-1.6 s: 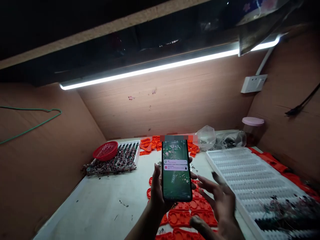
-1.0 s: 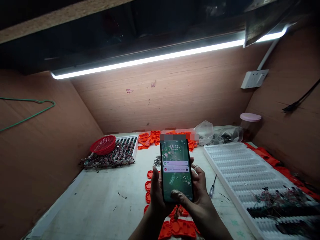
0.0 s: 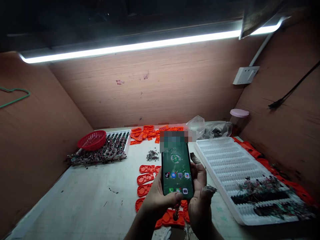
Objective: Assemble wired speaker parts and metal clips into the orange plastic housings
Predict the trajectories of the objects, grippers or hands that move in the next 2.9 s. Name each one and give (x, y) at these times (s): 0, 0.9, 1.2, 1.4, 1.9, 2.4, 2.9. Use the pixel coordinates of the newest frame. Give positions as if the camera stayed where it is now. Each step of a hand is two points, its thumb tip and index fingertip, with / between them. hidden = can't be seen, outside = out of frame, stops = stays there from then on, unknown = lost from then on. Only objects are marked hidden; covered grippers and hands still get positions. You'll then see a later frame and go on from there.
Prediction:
black smartphone: (177, 166) (176, 168) (175, 169) (174, 170) (178, 175) stops
left hand: (184, 195)/(177, 165) (168, 207)/(174, 166) (159, 172)/(176, 166) (154, 168)/(180, 166) (155, 172)/(178, 165) (156, 173)/(186, 171) (157, 174)/(184, 169)
right hand: (211, 186)/(190, 160) (212, 193)/(190, 162) (207, 182)/(193, 160) unknown

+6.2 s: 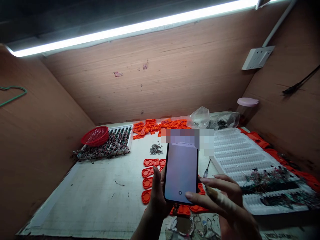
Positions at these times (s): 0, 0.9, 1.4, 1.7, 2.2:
right hand: (216, 226)/(199, 193) (210, 208)/(197, 193) (212, 180)/(212, 163) (211, 184)/(211, 163) (210, 174)/(207, 165)

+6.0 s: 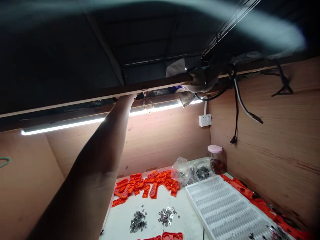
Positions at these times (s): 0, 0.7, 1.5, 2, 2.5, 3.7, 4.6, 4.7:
pinch of small metal clips: hidden hidden hidden hidden hidden hidden (143, 205) (142, 212)

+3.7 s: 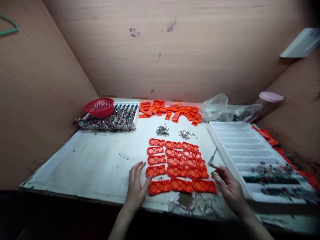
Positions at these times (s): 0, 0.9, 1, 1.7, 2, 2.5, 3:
pinch of small metal clips: hidden (169, 120) (169, 124) (167, 166) (164, 159) (157, 136) (157, 137)
left hand: (148, 176)/(145, 164) (173, 119)/(173, 123) (181, 135)/(180, 136) (168, 168)/(160, 145) (163, 161)/(166, 140) (162, 157)/(160, 141) (161, 156)/(159, 141)

